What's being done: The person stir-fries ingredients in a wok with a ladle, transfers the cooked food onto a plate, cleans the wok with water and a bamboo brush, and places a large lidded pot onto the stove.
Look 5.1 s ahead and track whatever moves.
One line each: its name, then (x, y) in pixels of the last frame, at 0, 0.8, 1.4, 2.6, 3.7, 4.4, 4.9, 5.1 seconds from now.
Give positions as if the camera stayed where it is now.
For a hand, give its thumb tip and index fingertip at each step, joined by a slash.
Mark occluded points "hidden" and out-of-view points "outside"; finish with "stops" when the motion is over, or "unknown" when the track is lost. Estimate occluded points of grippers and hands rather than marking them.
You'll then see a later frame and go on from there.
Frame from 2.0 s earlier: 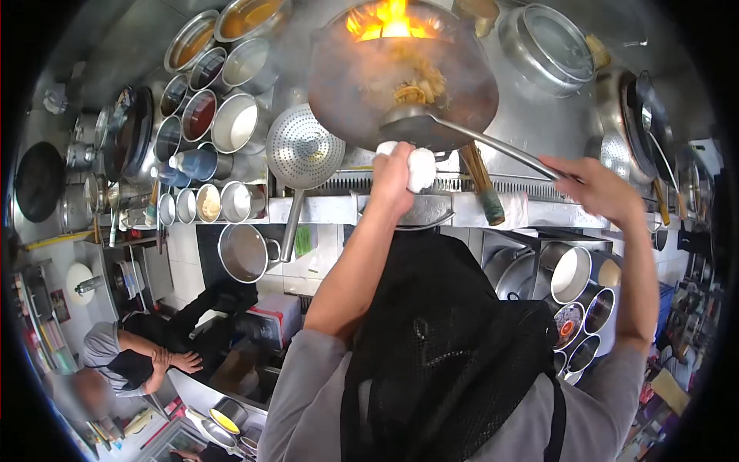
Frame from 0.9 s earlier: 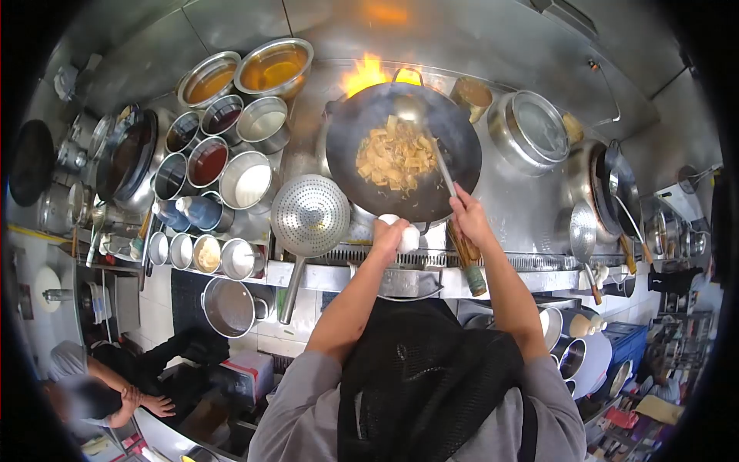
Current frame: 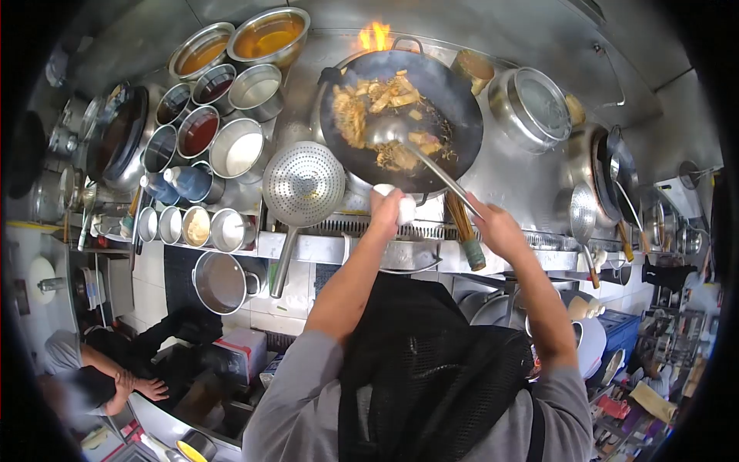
black wok: (401, 121) (414, 153) (418, 151) (414, 130) (401, 119) (403, 138) (413, 143) (415, 162)
long steel ladle with wooden grip: (433, 166) (480, 200) (468, 183) (469, 175) (484, 159) (466, 180) (451, 189) (480, 193)
white folded cloth: (402, 206) (415, 268) (420, 245) (403, 209) (403, 204) (405, 229) (415, 227) (415, 268)
golden stir-fried food: (381, 115) (413, 142) (410, 165) (406, 135) (401, 128) (389, 130) (421, 151) (411, 153)
left hand: (402, 198)/(397, 192) (415, 246)/(410, 237) (420, 223)/(418, 220) (403, 201)/(400, 199) (404, 188)/(401, 186) (404, 210)/(399, 201) (414, 227)/(410, 219) (415, 244)/(409, 230)
right hand: (481, 220)/(474, 194) (521, 252)/(515, 226) (504, 238)/(502, 217) (510, 265)/(512, 240) (552, 220)/(543, 197) (513, 233)/(504, 205) (500, 241)/(493, 214) (522, 250)/(517, 224)

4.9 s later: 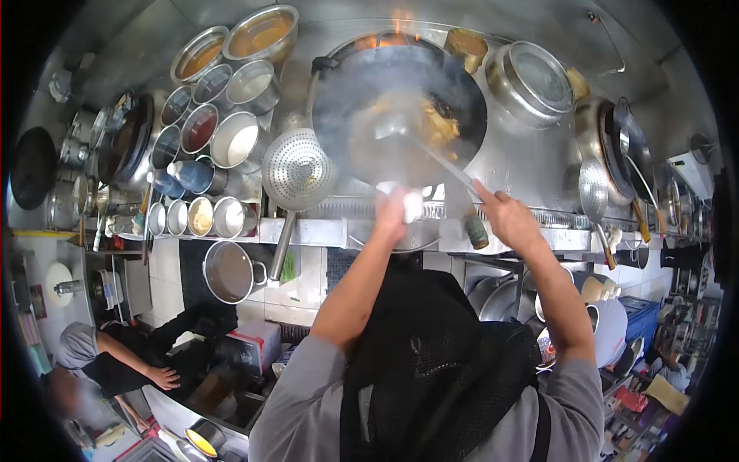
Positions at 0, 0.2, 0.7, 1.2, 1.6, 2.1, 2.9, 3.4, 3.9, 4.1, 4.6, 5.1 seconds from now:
black wok: (400, 119) (402, 136) (405, 121) (403, 141) (401, 128) (397, 97) (390, 95) (390, 96) (395, 107) (401, 123) stops
long steel ladle with wooden grip: (439, 159) (469, 162) (450, 161) (470, 203) (445, 153) (471, 165) (447, 133) (439, 112) (463, 152) (472, 196) (470, 168) (455, 146)
white folded cloth: (409, 203) (409, 245) (419, 214) (408, 250) (405, 240) (401, 182) (400, 180) (402, 181) (405, 195) (413, 208) (409, 196) (412, 198)
golden stir-fried food: (406, 125) (394, 126) (407, 131) (405, 112) (399, 94) (389, 102) (380, 103) (384, 110) (386, 112) (398, 125) (415, 126) (398, 107)
left hand: (406, 203)/(403, 196) (408, 220)/(401, 206) (416, 204)/(415, 202) (409, 229)/(407, 222) (404, 221)/(400, 212) (398, 167)/(397, 164) (399, 164)/(394, 163) (400, 164)/(398, 162) (404, 182)/(401, 177) (405, 184)/(407, 182) stops
right hand: (495, 212)/(485, 183) (520, 221)/(512, 192) (497, 223)/(494, 199) (537, 244)/(526, 219) (496, 215)/(494, 188) (501, 242)/(503, 219) (522, 182)/(508, 161) (494, 174)/(490, 150) (520, 227)/(517, 204) (550, 244)/(540, 222) (535, 216)/(525, 196) (508, 189)/(500, 168)

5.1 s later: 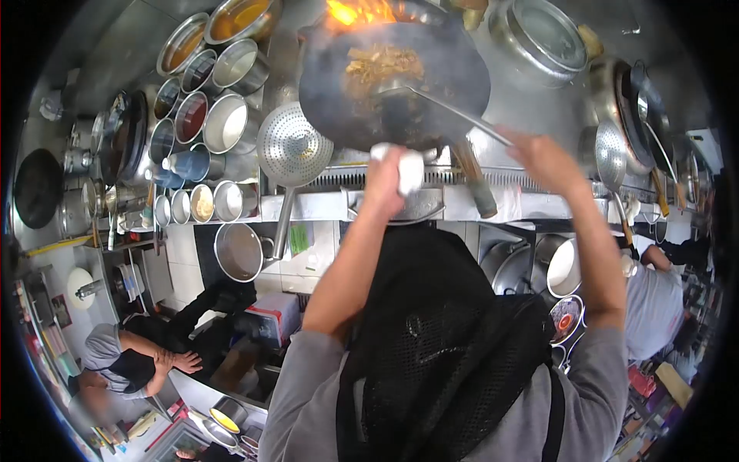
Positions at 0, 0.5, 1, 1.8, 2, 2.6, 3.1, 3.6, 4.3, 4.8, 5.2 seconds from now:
black wok: (395, 88) (388, 64) (377, 63) (377, 60) (384, 62) (382, 62) (393, 95) (392, 94) (387, 97) (387, 57) (419, 99)
long steel ladle with wooden grip: (450, 110) (468, 96) (286, 10) (423, 46) (400, 83) (461, 77) (481, 176) (460, 147) (446, 119) (469, 100) (448, 170)
white folded cloth: (408, 169) (400, 151) (400, 146) (407, 150) (408, 152) (401, 149) (408, 191) (402, 178) (390, 225) (391, 208) (397, 206)
golden stir-fried food: (383, 72) (374, 71) (365, 71) (369, 67) (378, 76) (387, 71) (387, 85) (378, 95) (377, 57) (368, 33) (403, 101)
left hand: (401, 154)/(405, 155) (397, 134)/(395, 132) (405, 133)/(383, 133) (402, 134)/(383, 135) (404, 138)/(387, 134) (403, 134)/(399, 131) (404, 163)/(401, 156) (400, 163)/(404, 165) (394, 201)/(389, 187) (390, 187)/(364, 162) (399, 190)/(385, 169)
right hand: (513, 157)/(503, 133) (527, 197)/(526, 164) (339, 41)/(332, 22) (447, 102)/(451, 81) (454, 125)/(446, 101) (521, 134)/(513, 106) (562, 221)/(551, 189) (539, 200)/(527, 174) (498, 211)/(501, 180) (473, 168)/(483, 142) (477, 183)/(450, 179)

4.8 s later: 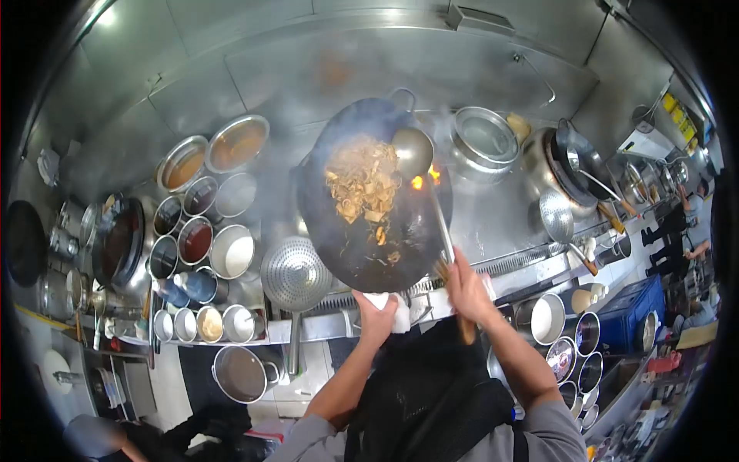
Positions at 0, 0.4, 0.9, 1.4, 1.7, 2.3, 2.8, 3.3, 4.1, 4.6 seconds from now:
black wok: (376, 196) (402, 225) (462, 217) (517, 314) (540, 382) outside outside outside hidden outside
long steel ladle with wooden grip: (440, 219) (437, 270) (527, 289) (504, 421) outside outside outside outside outside hidden
white folded cloth: (395, 312) (398, 311) (419, 317) (405, 318) (446, 335) outside outside outside outside outside
golden stir-fried food: (364, 179) (394, 229) (471, 221) (525, 328) (542, 391) outside outside outside outside outside
left hand: (392, 296)/(367, 281) (398, 298)/(382, 285) (424, 303)/(422, 296) (435, 311)/(440, 304) (465, 352)/(474, 350) outside outside outside outside outside
right hand: (452, 265)/(455, 246) (458, 273)/(439, 276) (540, 323)/(522, 307) (487, 442)/(490, 416) outside outside outside outside outside unknown

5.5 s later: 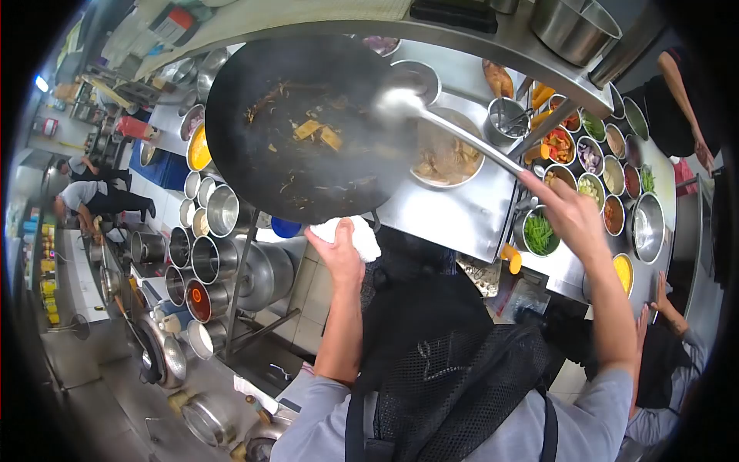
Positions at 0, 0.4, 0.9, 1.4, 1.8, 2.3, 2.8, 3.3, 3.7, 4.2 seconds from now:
black wok: (309, 129) (311, 131) (305, 132) (308, 129) (308, 130) (313, 128) (307, 135) (295, 141) (269, 248) (249, 415)
long steel ladle with wooden grip: (473, 142) (431, 162) (454, 142) (436, 168) (410, 116) (435, 177) (508, 153) (516, 157) (327, 272) (247, 417)
white folded cloth: (359, 237) (356, 242) (348, 238) (339, 240) (338, 248) (347, 238) (345, 253) (326, 256) (264, 391) outside
left hand: (344, 222)/(320, 213) (340, 226)/(324, 219) (337, 224)/(311, 214) (332, 223)/(311, 216) (329, 231)/(311, 221) (333, 222)/(317, 214) (328, 233)/(313, 226) (314, 236)/(299, 231) (267, 360)/(270, 352) (296, 459)/(296, 453)
right hand: (553, 201)/(523, 170) (519, 199)/(481, 175) (531, 226)/(521, 188) (505, 242)/(494, 203) (486, 168)/(463, 137) (536, 228)/(504, 204) (585, 213)/(558, 189) (589, 220)/(563, 196) (411, 318)/(390, 303) (279, 410)/(260, 403)

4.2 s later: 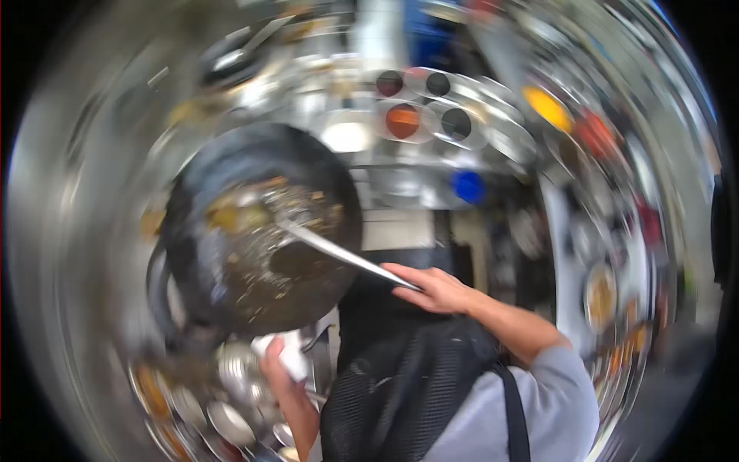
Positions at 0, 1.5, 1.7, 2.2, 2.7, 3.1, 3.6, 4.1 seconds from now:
black wok: (262, 229) (216, 304) stops
long steel ladle with wooden grip: (329, 247) (181, 170) (205, 154) (197, 163) (199, 163) (201, 146) (193, 204) (225, 263)
white folded cloth: (289, 355) (315, 363) (310, 363) (260, 341) (260, 341) (310, 353) (255, 345) (295, 372)
left hand: (276, 340)/(281, 333) (330, 353)/(319, 364) (326, 356)/(307, 381) (208, 267)/(197, 272) (272, 356)/(258, 361) (337, 352)/(330, 368) (281, 358)/(283, 348) (317, 372)/(315, 372)
right hand: (399, 294)/(385, 262) (209, 171)/(198, 162) (220, 156)/(217, 151) (217, 139)/(217, 145) (233, 158)/(214, 153) (209, 146)/(212, 146) (207, 177)/(209, 180) (259, 245)/(241, 243)

